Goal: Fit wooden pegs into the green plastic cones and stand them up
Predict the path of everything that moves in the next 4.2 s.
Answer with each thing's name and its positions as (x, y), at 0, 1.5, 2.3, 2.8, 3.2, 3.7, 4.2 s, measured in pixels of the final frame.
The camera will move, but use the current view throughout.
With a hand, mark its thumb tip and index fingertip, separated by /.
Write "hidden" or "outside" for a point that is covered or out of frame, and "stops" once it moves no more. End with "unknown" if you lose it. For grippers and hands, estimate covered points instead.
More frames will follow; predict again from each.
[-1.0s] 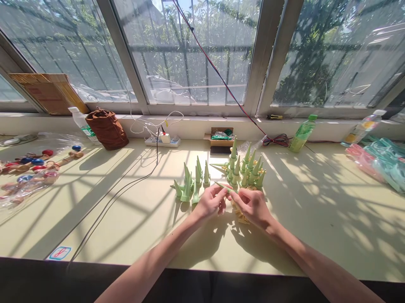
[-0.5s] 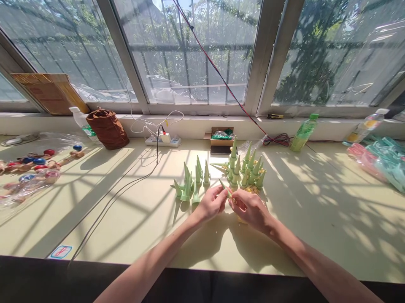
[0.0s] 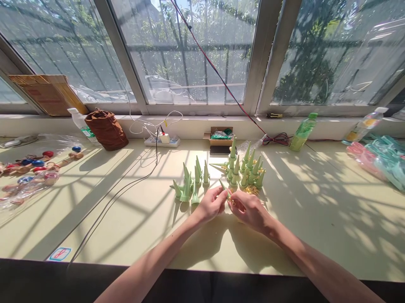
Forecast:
green plastic cone: (226, 191) (216, 185) (217, 189) stops
left hand: (231, 190)/(229, 197) (220, 185)/(218, 186) (220, 191)/(222, 190) (222, 193)/(224, 190) (222, 192)/(224, 186) (222, 191)/(221, 182) (222, 190)/(224, 190)
right hand: (232, 203)/(234, 208) (236, 193)/(233, 193) (231, 199)/(224, 201) (231, 200)/(229, 203) (233, 199)/(230, 201) (237, 188)/(234, 191) (238, 189)/(232, 190)

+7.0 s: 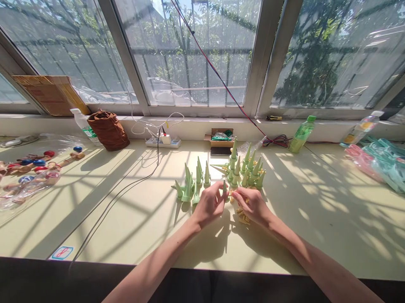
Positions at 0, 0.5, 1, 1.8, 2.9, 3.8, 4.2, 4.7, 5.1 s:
right hand: (234, 193)/(240, 204) (233, 195)/(231, 193) (235, 192)/(239, 202) (235, 193)/(241, 206) (233, 195)/(235, 199) (232, 196)/(233, 198) (233, 197)/(237, 201) (234, 195)/(238, 203) (232, 197)/(233, 200)

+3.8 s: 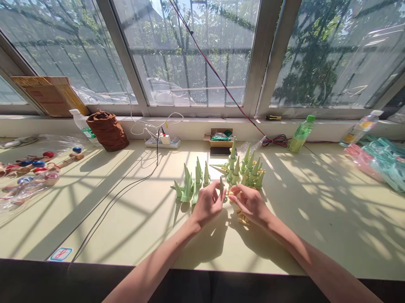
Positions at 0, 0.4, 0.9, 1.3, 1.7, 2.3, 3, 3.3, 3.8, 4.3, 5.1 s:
green plastic cone: (222, 189) (224, 190) (223, 189) (223, 189) (225, 191) (225, 193) (222, 188) (219, 177) (239, 148) (234, 149) (240, 156)
left hand: (226, 192)/(227, 193) (225, 196)/(227, 195) (226, 194)/(228, 193) (227, 193)/(228, 192) (226, 197)/(229, 195) (227, 199)/(231, 197) (226, 193)/(227, 188) (226, 179)/(224, 177) (242, 148)/(243, 146) (241, 159)/(244, 155) (205, 179)/(207, 177)
right hand: (232, 196)/(233, 198) (233, 197)/(236, 202) (233, 196)/(238, 203) (232, 197)/(233, 200) (232, 198)/(234, 204) (232, 198)/(237, 208) (238, 188)/(239, 195) (238, 188)/(246, 199) (237, 189)/(248, 199) stops

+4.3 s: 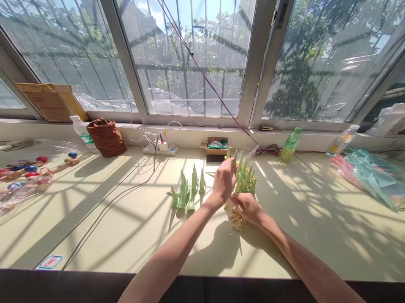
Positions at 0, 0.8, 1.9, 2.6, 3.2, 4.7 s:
green plastic cone: (228, 157) (234, 165) stops
green plastic cone: (191, 204) hidden (210, 199) (215, 202) (213, 201) (212, 197)
left hand: (235, 167)/(238, 163) (201, 186)/(203, 184) (208, 193)/(214, 189) (214, 200)/(217, 192) (216, 200)/(214, 201) (215, 193)/(210, 197)
right hand: (231, 198)/(241, 207) (231, 198)/(240, 207) (231, 198)/(239, 209) (233, 196)/(233, 201) (241, 195)/(238, 198) (236, 203)/(237, 206)

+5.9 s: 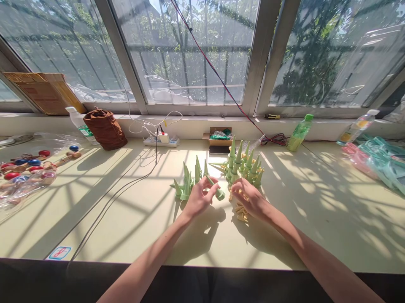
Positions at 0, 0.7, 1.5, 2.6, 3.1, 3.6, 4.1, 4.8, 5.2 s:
left hand: (220, 184)/(219, 184) (221, 186)/(216, 187) (218, 181)/(215, 186) (225, 190)/(222, 194) (224, 193)/(222, 198) (226, 196)/(224, 199) (225, 193)/(223, 197) (225, 194)/(222, 197) (224, 194)/(221, 200)
right hand: (236, 193)/(233, 194) (234, 194)/(230, 197) (235, 192)/(232, 197) (233, 196)/(227, 197) (232, 196)/(227, 194) (234, 197)/(228, 194) (232, 196)/(229, 194) (233, 196)/(228, 198) (232, 197)/(232, 202)

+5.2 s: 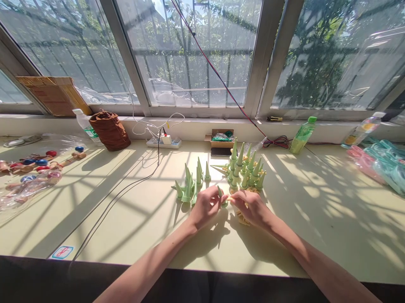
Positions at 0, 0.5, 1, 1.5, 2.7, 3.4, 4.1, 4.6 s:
left hand: (226, 197)/(223, 202) (227, 197)/(226, 199) (228, 197)/(228, 193) (225, 188)/(224, 186) (228, 199)/(228, 187) (223, 185)/(225, 211) (230, 196)/(226, 201) (229, 200)/(229, 199)
right hand: (233, 199)/(233, 205) (233, 199)/(239, 209) (234, 197)/(237, 206) (238, 192)/(236, 197) (235, 194)/(242, 205) (235, 197)/(232, 200) (236, 196)/(238, 203) (235, 195)/(243, 205)

